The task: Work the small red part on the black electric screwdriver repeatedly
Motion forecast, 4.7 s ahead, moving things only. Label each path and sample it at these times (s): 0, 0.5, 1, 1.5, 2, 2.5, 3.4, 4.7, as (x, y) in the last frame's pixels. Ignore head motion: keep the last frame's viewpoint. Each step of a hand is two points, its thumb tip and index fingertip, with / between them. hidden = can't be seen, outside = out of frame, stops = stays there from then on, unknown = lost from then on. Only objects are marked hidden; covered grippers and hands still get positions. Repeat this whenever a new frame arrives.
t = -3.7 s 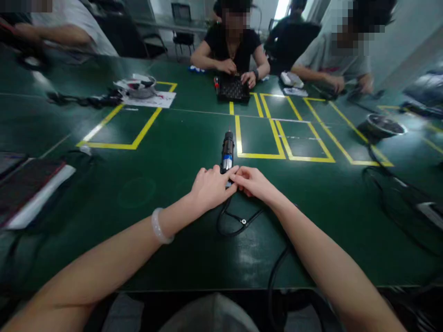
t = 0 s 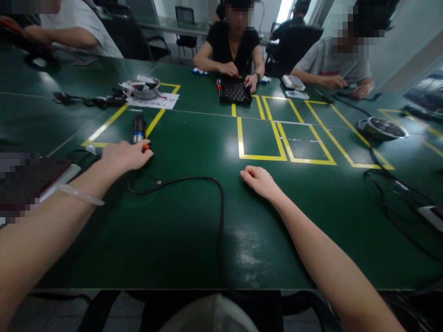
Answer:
black corded electric screwdriver: (138, 139) (211, 159) (228, 162) (229, 162) (229, 163) (229, 163) (226, 163) (125, 130)
small red part: (147, 147) (217, 174) (241, 176) (237, 181) (236, 180) (236, 180) (229, 180) (132, 140)
left hand: (158, 147)/(149, 140) (220, 177)/(218, 163) (240, 187)/(236, 164) (239, 187)/(236, 166) (239, 187)/(236, 166) (239, 187)/(237, 166) (233, 183)/(232, 166) (144, 141)/(133, 131)
right hand: (241, 173)/(250, 181) (228, 177)/(232, 182) (241, 172)/(246, 178) (235, 176)/(241, 183) (235, 179)/(244, 187) (235, 179)/(243, 187) (238, 173)/(242, 186) (241, 176)/(245, 184)

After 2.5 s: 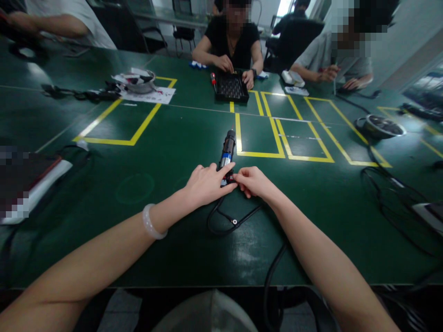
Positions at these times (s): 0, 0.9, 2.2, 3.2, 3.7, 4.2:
black corded electric screwdriver: (226, 160) (223, 159) (118, 125) (224, 161) stops
small red part: (233, 177) (226, 177) (126, 136) hidden hidden (240, 173)
left hand: (236, 184)/(234, 163) (230, 180)/(229, 163) (138, 136)/(127, 126) (232, 178)/(227, 171) (235, 181)/(235, 169) (239, 187)/(236, 165)
right hand: (232, 176)/(240, 185) (236, 170)/(240, 183) (238, 173)/(243, 182) (228, 174)/(234, 183) (229, 177)/(236, 184) (243, 173)/(244, 179)

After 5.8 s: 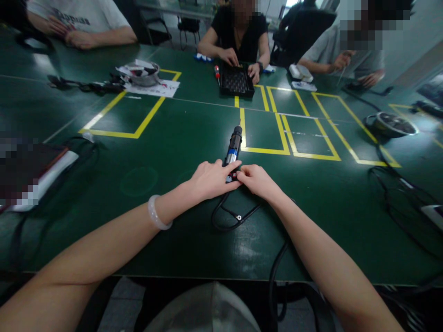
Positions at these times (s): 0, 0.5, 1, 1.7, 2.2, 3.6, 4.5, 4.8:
black corded electric screwdriver: (231, 158) (231, 157) (226, 155) (142, 128) (125, 120) (232, 155) stops
small red part: (236, 175) (233, 174) (229, 173) (170, 148) (133, 132) hidden hidden (241, 170)
left hand: (240, 182)/(240, 161) (240, 178)/(239, 162) (232, 176)/(232, 161) (153, 143)/(148, 132) (149, 134)/(136, 121) (243, 174)/(239, 162) (249, 181)/(241, 159) (246, 181)/(241, 158)
right hand: (237, 174)/(244, 182) (236, 171)/(239, 183) (239, 166)/(245, 179) (239, 166)/(248, 178) (238, 167)/(247, 179) (237, 168)/(245, 176) (244, 171)/(246, 174) (246, 170)/(248, 171)

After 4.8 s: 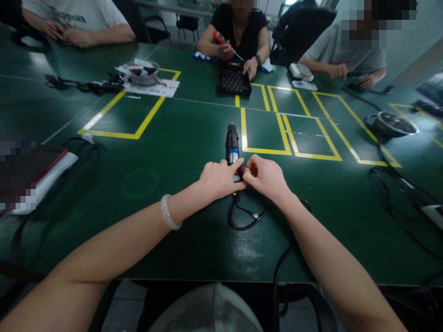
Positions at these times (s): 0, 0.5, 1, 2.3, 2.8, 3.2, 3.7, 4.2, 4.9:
black corded electric screwdriver: (233, 156) (233, 156) (233, 156) (232, 155) (192, 145) (148, 126) (129, 118) (168, 136) (231, 156)
small red part: (244, 171) (247, 172) (245, 173) (241, 172) (197, 160) (153, 140) (135, 130) (174, 149) (211, 161)
left hand: (248, 182)/(242, 159) (250, 182)/(242, 159) (252, 181)/(242, 159) (244, 177)/(239, 159) (202, 163)/(199, 149) (164, 144)/(158, 132) (144, 134)/(137, 121) (179, 151)/(176, 140) (241, 174)/(238, 163)
right hand: (248, 171)/(250, 172) (249, 172)/(248, 173) (245, 173)/(248, 175) (243, 170)/(245, 177) (247, 166)/(245, 172) (246, 168)/(243, 172) (245, 168)/(243, 173) (241, 167)/(246, 176) (235, 170)/(241, 177)

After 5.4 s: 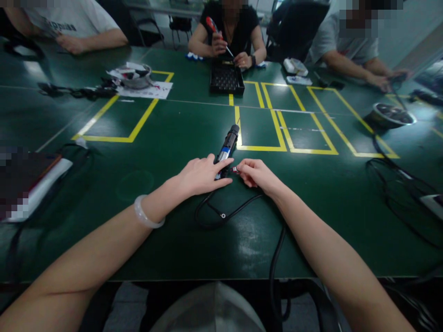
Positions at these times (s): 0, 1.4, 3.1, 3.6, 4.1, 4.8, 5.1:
black corded electric screwdriver: (224, 155) (224, 155) (206, 150) (144, 130) (148, 133) (154, 136) (186, 147)
small red part: (237, 170) (230, 174) (209, 168) (148, 143) (153, 146) (160, 150) (192, 162)
left hand: (232, 181)/(233, 158) (233, 180)/(232, 158) (213, 170)/(212, 154) (155, 145)/(150, 133) unknown
right hand: (236, 167)/(240, 172) (229, 172)/(238, 180) (239, 164)/(241, 172) (236, 167)/(238, 175) (236, 168)/(238, 176) (238, 163)/(241, 170) (228, 170)/(228, 172)

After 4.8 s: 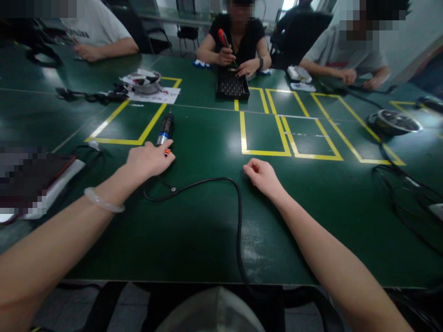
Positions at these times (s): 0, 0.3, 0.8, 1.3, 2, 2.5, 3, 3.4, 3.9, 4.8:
black corded electric screwdriver: (163, 139) (194, 150) (228, 159) (229, 159) (229, 159) (230, 160) (230, 159) (229, 159) (207, 152) (128, 124)
small red part: (168, 152) (199, 164) (217, 169) (237, 174) (237, 177) (236, 176) (235, 176) (235, 176) (209, 169) (135, 135)
left hand: (175, 151)/(169, 140) (205, 165)/(201, 150) (240, 177)/(235, 164) (243, 184)/(237, 160) (241, 186)/(237, 160) (241, 185)/(237, 160) (241, 184)/(238, 161) (238, 181)/(237, 162) (212, 171)/(213, 153) (148, 137)/(138, 124)
right hand: (244, 167)/(247, 174) (234, 173)/(234, 175) (231, 172)/(236, 180) (238, 175)/(240, 178) (236, 176)/(242, 181) (235, 176)/(243, 183) (235, 176)/(243, 185) (240, 173)/(247, 182) (247, 165)/(254, 176) (243, 166)/(253, 178)

